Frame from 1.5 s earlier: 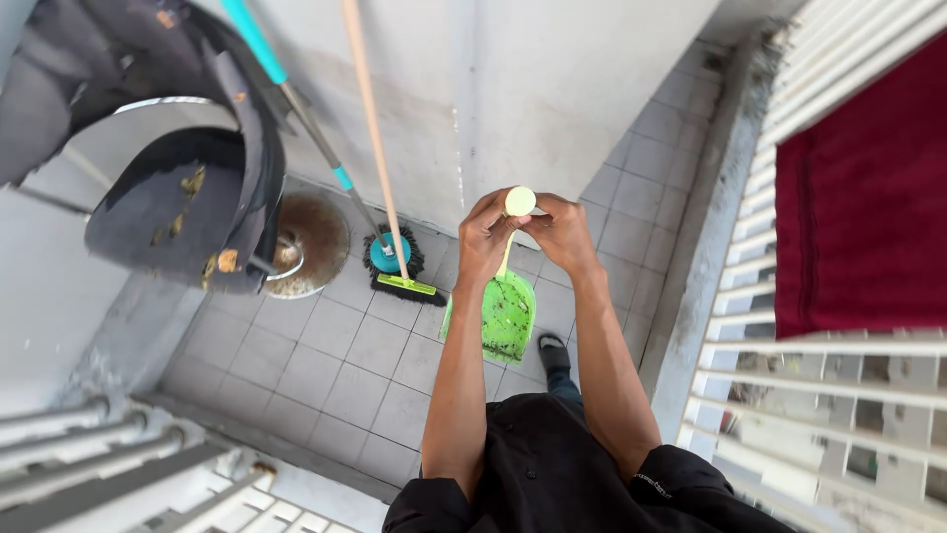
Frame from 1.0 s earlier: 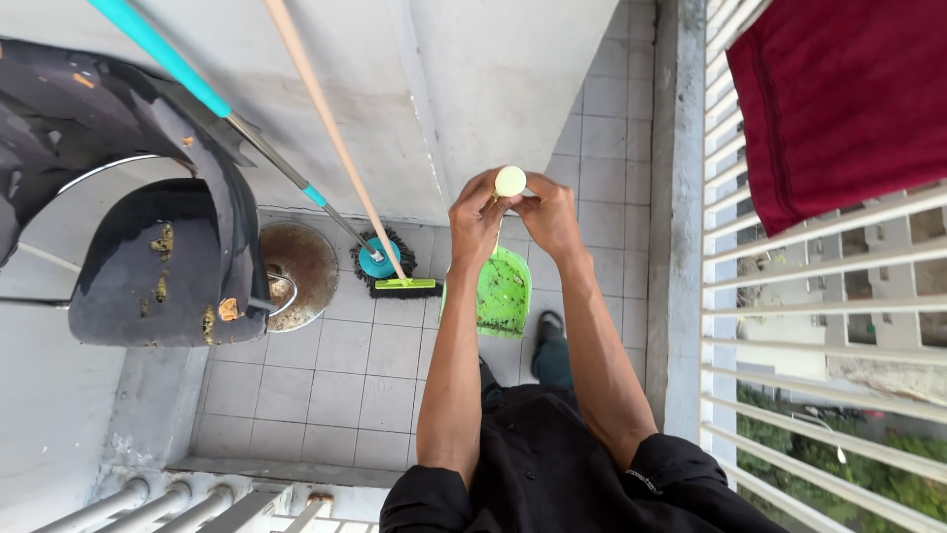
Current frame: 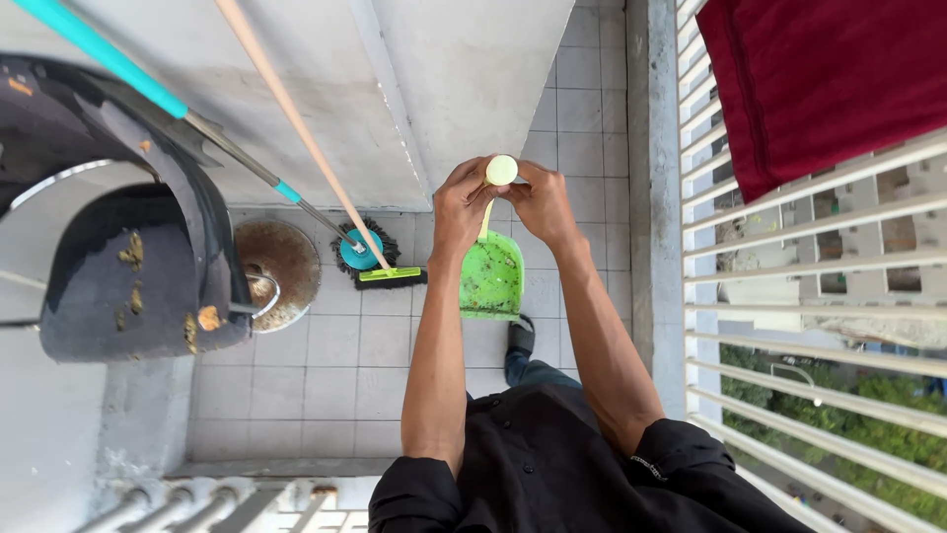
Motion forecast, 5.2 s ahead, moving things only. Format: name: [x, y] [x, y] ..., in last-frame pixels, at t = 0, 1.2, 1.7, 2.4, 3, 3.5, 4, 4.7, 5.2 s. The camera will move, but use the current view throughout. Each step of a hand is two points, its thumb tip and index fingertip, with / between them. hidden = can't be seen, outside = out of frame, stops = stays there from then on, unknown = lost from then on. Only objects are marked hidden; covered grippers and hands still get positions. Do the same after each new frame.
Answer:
green long-handled dustpan: [488, 264] [484, 257] [477, 243] [474, 230] [476, 224] [477, 227] [480, 227] [481, 221] [469, 220]
left hand: [507, 183]/[497, 157] [479, 175]/[480, 149] [468, 161]/[470, 140] [463, 147]/[464, 131] [463, 147]/[464, 130] [462, 146]/[465, 128] [466, 144]/[464, 122] [466, 150]/[458, 127] [459, 149]/[457, 132]
right hand: [496, 187]/[497, 164] [488, 179]/[480, 153] [479, 163]/[470, 140] [473, 151]/[465, 132] [474, 150]/[465, 131] [473, 148]/[467, 129] [471, 144]/[469, 123] [472, 147]/[495, 110] [480, 149]/[496, 112]

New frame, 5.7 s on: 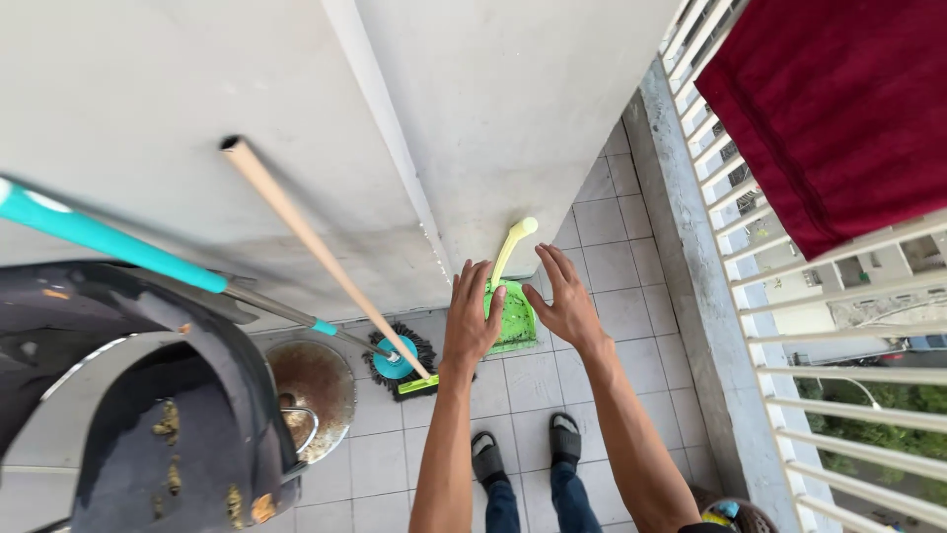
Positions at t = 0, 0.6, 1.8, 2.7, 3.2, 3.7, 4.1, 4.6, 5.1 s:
broom with beige handle and green head: [331, 269] [331, 269] [331, 269] [331, 269] [331, 269] [331, 269] [331, 269] [353, 291] [359, 333]
left hand: [502, 288]/[490, 261] [498, 424]/[476, 378] outside/[380, 487] [268, 403]/[251, 352] [257, 332]/[248, 294] [276, 288]/[268, 255] [290, 272]/[288, 240] [311, 278]/[307, 246] [322, 326]/[320, 298]
right hand: [524, 289]/[539, 247] [548, 406]/[575, 351] [478, 504]/[491, 440] [324, 392]/[343, 333] [316, 326]/[336, 269] [307, 283]/[324, 230] [310, 268]/[321, 221] [303, 259]/[307, 231] [316, 319]/[313, 305]

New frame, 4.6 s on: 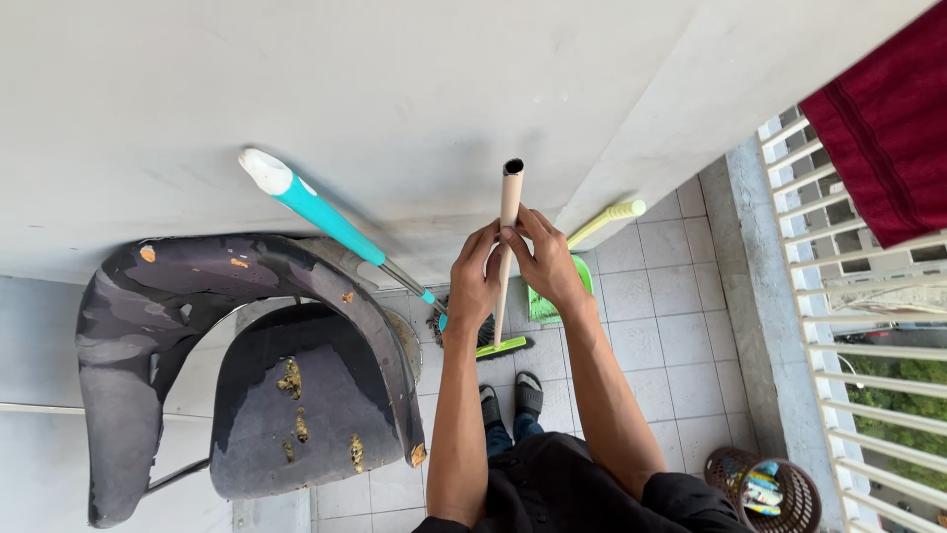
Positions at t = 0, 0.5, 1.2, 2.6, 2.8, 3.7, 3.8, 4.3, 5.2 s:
broom with beige handle and green head: [505, 259] [515, 294] [557, 312] [675, 341] [674, 336] [668, 282] [666, 272] [648, 236] [624, 196]
left hand: [500, 247]/[500, 218] [516, 290]/[517, 266] [571, 321]/[578, 304] [722, 356]/[727, 332] [715, 350]/[718, 323] [700, 280]/[707, 263] [698, 265]/[704, 239] [675, 214]/[680, 201] [644, 163]/[643, 139]
right hand: [504, 230]/[506, 205] [525, 284]/[525, 272] [586, 318]/[592, 309] [745, 354]/[751, 338] [743, 352]/[749, 337] [729, 273]/[732, 266] [723, 253]/[726, 245] [698, 199]/[702, 188] [665, 147]/[666, 123]

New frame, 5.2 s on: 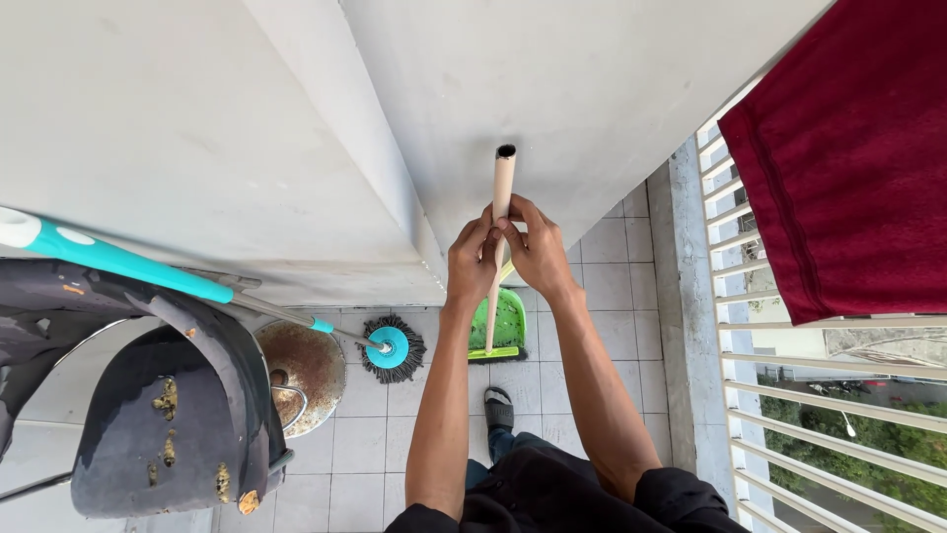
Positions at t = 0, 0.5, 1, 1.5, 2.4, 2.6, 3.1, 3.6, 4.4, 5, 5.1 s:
turquoise spin mop: [240, 299] [240, 299] [240, 299] [240, 299] [240, 299] [240, 299] [240, 299] [240, 299] [233, 280] [258, 290] [262, 299]
left hand: [496, 230]/[494, 205] [494, 225]/[483, 194] [481, 259]/[475, 232] [418, 327]/[408, 297] [180, 386]/[177, 353] [140, 392]/[141, 358] [119, 424]/[127, 388] [101, 439]/[100, 400] [138, 277]/[98, 235] [165, 299]/[150, 262] [173, 314]/[164, 281]
right hand: [501, 220]/[505, 195] [499, 215]/[505, 186] [510, 250]/[523, 212] [449, 317]/[455, 275] [236, 367]/[241, 322] [195, 377]/[204, 333] [175, 419]/[186, 376] [161, 434]/[170, 390] [84, 293]/[96, 245] [81, 286]/[117, 238] [79, 297]/[119, 250]

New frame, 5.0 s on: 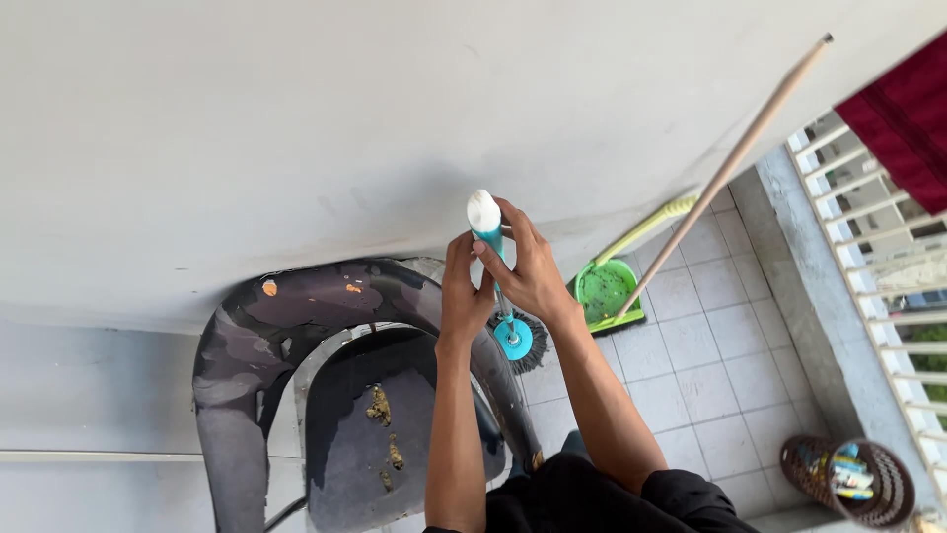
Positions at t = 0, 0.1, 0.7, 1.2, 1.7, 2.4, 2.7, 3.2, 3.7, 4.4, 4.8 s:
turquoise spin mop: [496, 266] [503, 274] [531, 304] [560, 322] [597, 361] [626, 407] [635, 420] [649, 444] [616, 473] [617, 492] [640, 481]
left hand: [490, 264]/[480, 228] [504, 274]/[499, 242] [555, 311]/[555, 286] [604, 337]/[600, 320] [665, 379]/[651, 364] [697, 436]/[682, 425] [719, 450]/[702, 436] [754, 493]/[739, 462] [675, 511]/[666, 499] outside [698, 528]/[693, 517]
right hand: [474, 244]/[491, 198] [483, 251]/[500, 206] [525, 290]/[538, 278] [586, 326]/[599, 331] [674, 401]/[686, 406] [751, 499]/[768, 501] [767, 521]/[786, 523] outside outside outside outside

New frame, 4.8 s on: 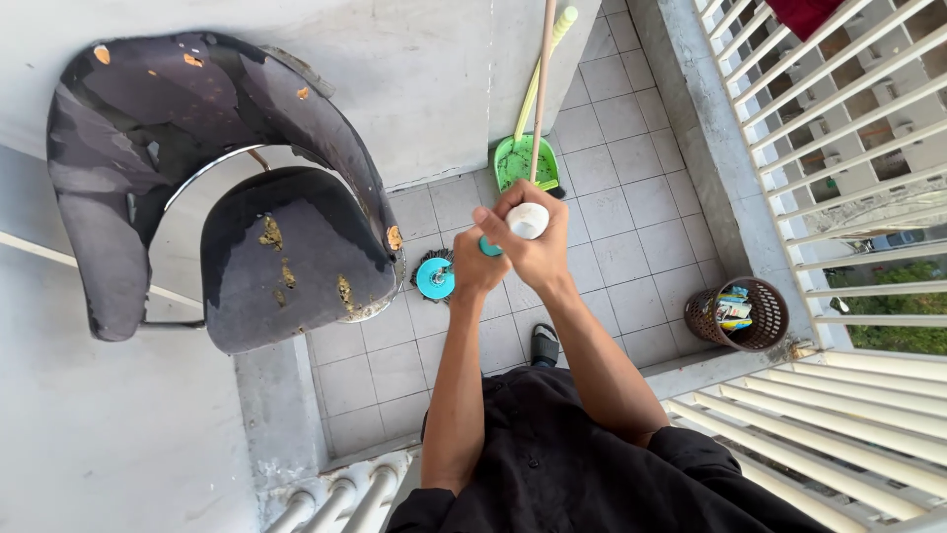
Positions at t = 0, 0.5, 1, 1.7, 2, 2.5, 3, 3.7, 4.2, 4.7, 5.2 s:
turquoise spin mop: [490, 247] [554, 237] [589, 233] [550, 248] [530, 253] [509, 260] [534, 254] [553, 246] [546, 246] [538, 249] [553, 247]
left hand: [506, 238]/[505, 233] [564, 230]/[559, 233] [612, 221]/[604, 213] [574, 236]/[562, 227] [542, 242]/[541, 232] [527, 249]/[520, 245] [549, 243]/[545, 241] [580, 235]/[570, 227] [566, 236]/[557, 225] [548, 238]/[545, 233] [572, 234]/[559, 218]
right hand: [480, 213]/[501, 224] [559, 207]/[575, 214] [595, 208]/[610, 212] [551, 233]/[560, 224] [535, 237]/[543, 226] [515, 243]/[527, 232] [543, 235]/[549, 228] [558, 226]/[564, 219] [549, 229]/[556, 220] [543, 235]/[552, 225] [560, 232]/[565, 225]

